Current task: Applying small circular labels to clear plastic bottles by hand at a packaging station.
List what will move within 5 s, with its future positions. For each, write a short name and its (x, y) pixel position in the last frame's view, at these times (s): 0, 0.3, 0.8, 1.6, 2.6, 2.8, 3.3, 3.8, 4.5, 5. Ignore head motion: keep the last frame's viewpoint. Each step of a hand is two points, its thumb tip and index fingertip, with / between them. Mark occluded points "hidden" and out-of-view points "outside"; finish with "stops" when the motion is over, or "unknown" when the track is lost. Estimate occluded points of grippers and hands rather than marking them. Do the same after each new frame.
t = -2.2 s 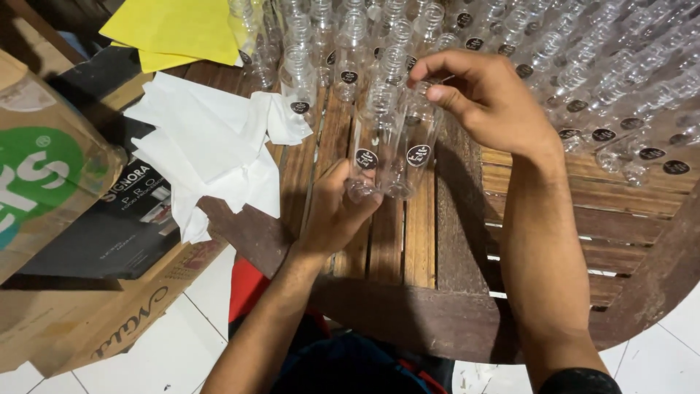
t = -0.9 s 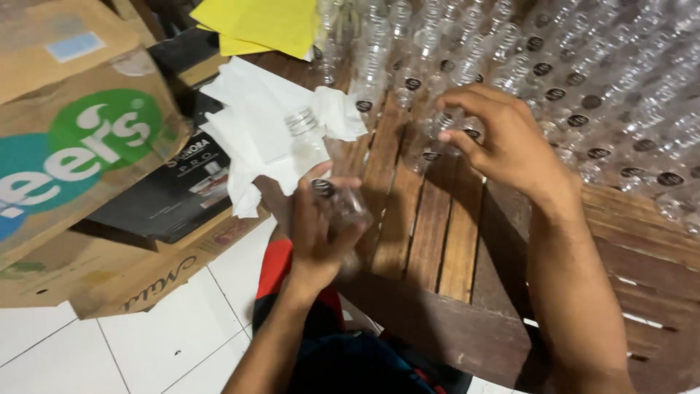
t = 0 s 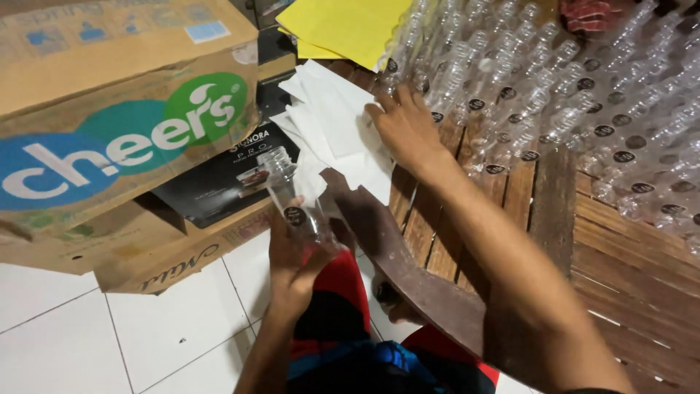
clear plastic bottle with round black label: (299, 206) (301, 142) (336, 106) (412, 166) (439, 216) (442, 255) (421, 246) (439, 244) (433, 247) (435, 241)
crumpled white tissue: (380, 126) (386, 115) (399, 125) (389, 184) (433, 210) (464, 257) (469, 238) (474, 222) (448, 225) (458, 229)
left hand: (337, 248)/(304, 197) (329, 178)/(313, 154) (358, 145)/(330, 116) (393, 186)/(410, 203) (433, 198)/(436, 213) (437, 222)/(447, 221) (416, 225)/(433, 233) (451, 235)/(455, 209) (441, 262)/(454, 201) (448, 255)/(452, 200)
right hand: (381, 123)/(369, 114) (387, 116)/(370, 110) (407, 95)/(398, 86) (420, 222)/(380, 196) (430, 263)/(411, 260) (472, 192)/(450, 196) (419, 244)/(396, 236) (505, 177)/(510, 157) (474, 219)/(470, 222) (461, 217)/(463, 183)

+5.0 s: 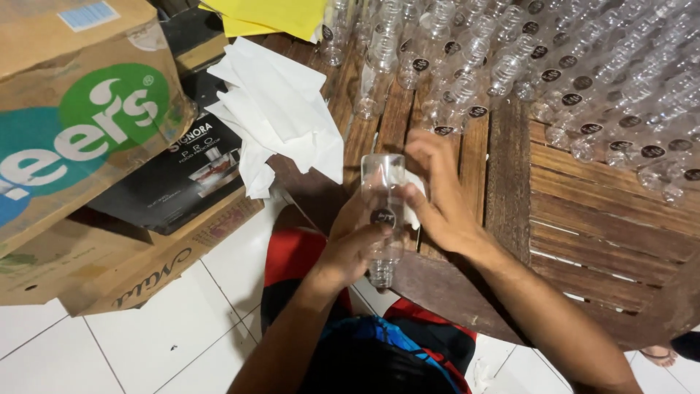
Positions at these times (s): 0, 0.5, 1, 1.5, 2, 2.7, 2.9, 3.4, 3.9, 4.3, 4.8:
clear plastic bottle with round black label: (383, 217) (386, 225) (391, 232) (397, 222) (399, 226) (393, 240) (407, 223) (409, 200) (401, 266) (389, 247) (369, 211)
crumpled white tissue: (413, 199) (394, 190) (406, 178) (431, 183) (433, 170) (408, 207) (445, 166) (402, 253) (429, 193) (425, 158) (356, 129)
left hand: (394, 230)/(397, 172) (383, 196)/(389, 162) (388, 219)/(396, 196) (410, 241)/(411, 181) (413, 247)/(418, 194) (413, 253)/(415, 215) (402, 258)/(409, 198) (394, 217)/(395, 176) (399, 217)/(414, 218) (369, 226)/(401, 212) (358, 208)/(364, 175)
right hand: (403, 189)/(404, 152) (406, 241)/(396, 217) (430, 221)/(422, 213) (429, 221)/(416, 219) (439, 214)/(428, 211) (428, 250)/(408, 236) (468, 184)/(456, 177) (415, 308)/(394, 307) (453, 352)/(415, 368) (449, 183)/(435, 175) (380, 188)/(380, 153)

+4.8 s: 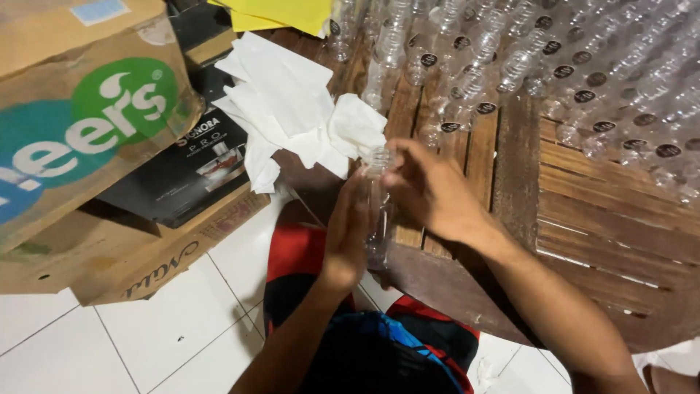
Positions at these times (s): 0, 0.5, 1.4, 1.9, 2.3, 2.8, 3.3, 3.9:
clear plastic bottle with round black label: (376, 208) (402, 191) (405, 215) (404, 153) (404, 155) (402, 162) (375, 165) (524, 192)
left hand: (365, 206)/(372, 172) (406, 202)/(391, 157) (400, 219)/(426, 210) (360, 139)/(362, 120) (363, 127)/(370, 133) (355, 132)/(354, 130) (330, 129)/(335, 132) (494, 228)/(474, 186)
right hand: (388, 186)/(388, 150) (411, 199)/(416, 156) (461, 196)/(472, 180) (436, 178)/(445, 173) (440, 183)/(443, 182) (450, 195)/(425, 168) (432, 220)/(407, 186) (597, 174)/(573, 145)

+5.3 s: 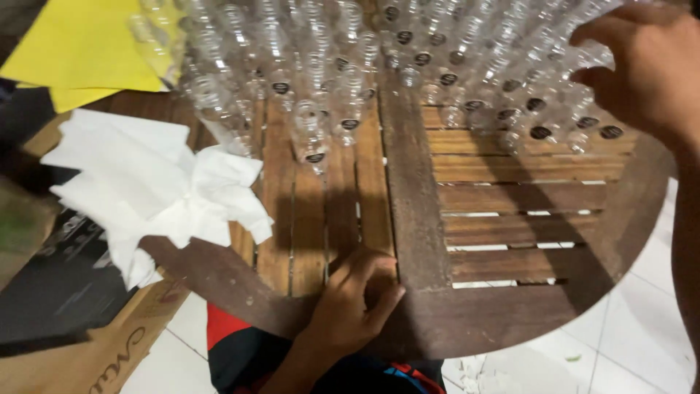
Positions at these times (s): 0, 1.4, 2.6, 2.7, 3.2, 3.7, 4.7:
clear plastic bottle with round black label: (313, 137) (339, 158) (333, 161) (334, 162) (336, 164) (335, 138) (317, 139)
clear plastic bottle with round black label: (349, 104) (377, 144) (362, 150) (362, 149) (387, 119) (618, 142) (572, 90)
left hand: (399, 285)/(393, 267) (333, 112)/(351, 108) (327, 126)/(332, 108) (328, 127)/(332, 108) (331, 132)/(336, 109) (344, 137)/(338, 103) (314, 134)/(316, 107)
right hand: (564, 81)/(566, 43) (387, 104)/(360, 95) (380, 113)/(353, 104) (381, 114)/(354, 105) (429, 87)/(405, 72) (688, 123)/(655, 95) (390, 62)/(387, 28)

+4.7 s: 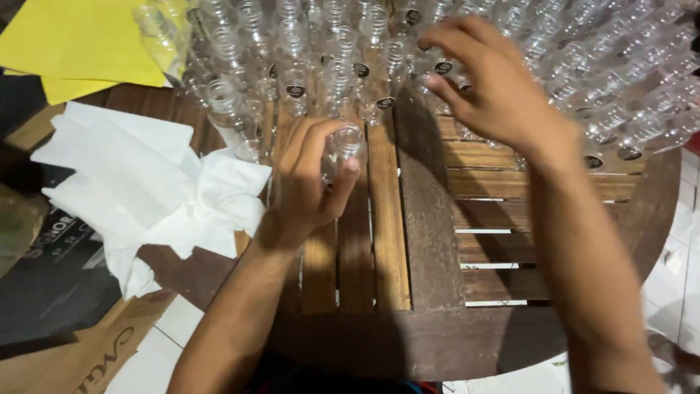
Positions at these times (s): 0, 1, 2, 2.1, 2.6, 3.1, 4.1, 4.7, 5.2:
clear plastic bottle with round black label: (343, 156) (341, 176) (338, 171) (340, 175) (345, 178) stops
clear plastic bottle with round black label: (387, 82) (378, 170) (603, 169) (646, 198) (647, 163) (663, 166) hidden hidden hidden
clear plastic bottle with round black label: (234, 118) (234, 118) (234, 118) (234, 118) (234, 118) (234, 118) (224, 129) (251, 137) (304, 66)
left hand: (352, 160)/(349, 126) (339, 155)/(342, 138) (363, 173)/(353, 132) (369, 175)/(356, 136) (382, 197)/(360, 127) (324, 289)/(315, 268) (294, 305)/(289, 306) (299, 304)/(292, 301) (292, 277)/(295, 251)
right hand: (426, 80)/(423, 43) (386, 126)/(369, 126) (678, 108)/(656, 97) outside/(691, 124) (692, 151)/(680, 128) (635, 143)/(633, 98) (258, 100)/(175, 108) (243, 108)/(259, 114) outside/(370, 12)

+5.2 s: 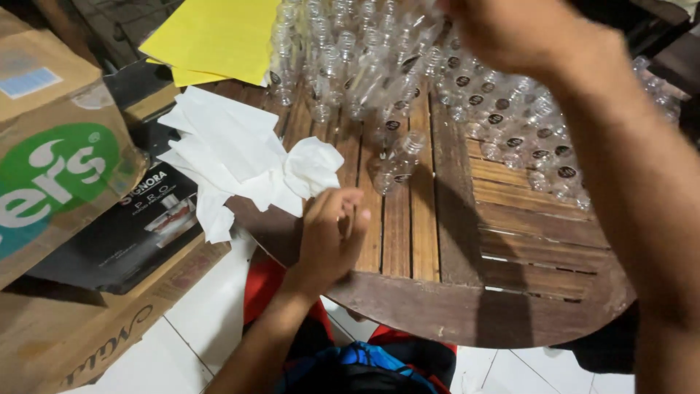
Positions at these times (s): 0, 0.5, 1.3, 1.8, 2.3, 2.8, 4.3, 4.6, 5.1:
clear plastic bottle with round black label: (398, 163) (399, 163) (398, 161) (403, 159) (402, 159) (407, 161) (557, 155) (552, 149) (552, 149)
clear plastic bottle with round black label: (396, 68) (462, 149) (441, 152) (510, 117) (503, 120) (519, 116) stops
left hand: (369, 210)/(364, 201) (406, 187)/(389, 143) (396, 191)/(382, 153) (393, 183)/(390, 153) (395, 185)/(388, 157) (393, 188)/(385, 154) (402, 194)/(394, 165) (398, 192)/(396, 163) (392, 192)/(394, 165)
right hand: (458, 18)/(453, 35) (499, 116)/(458, 107) (459, 132)/(437, 123) (531, 96)/(526, 84) (508, 104)/(510, 84) (419, 142)/(406, 112) (567, 141)/(564, 125) (555, 133)/(560, 109) (396, 100)/(380, 73)

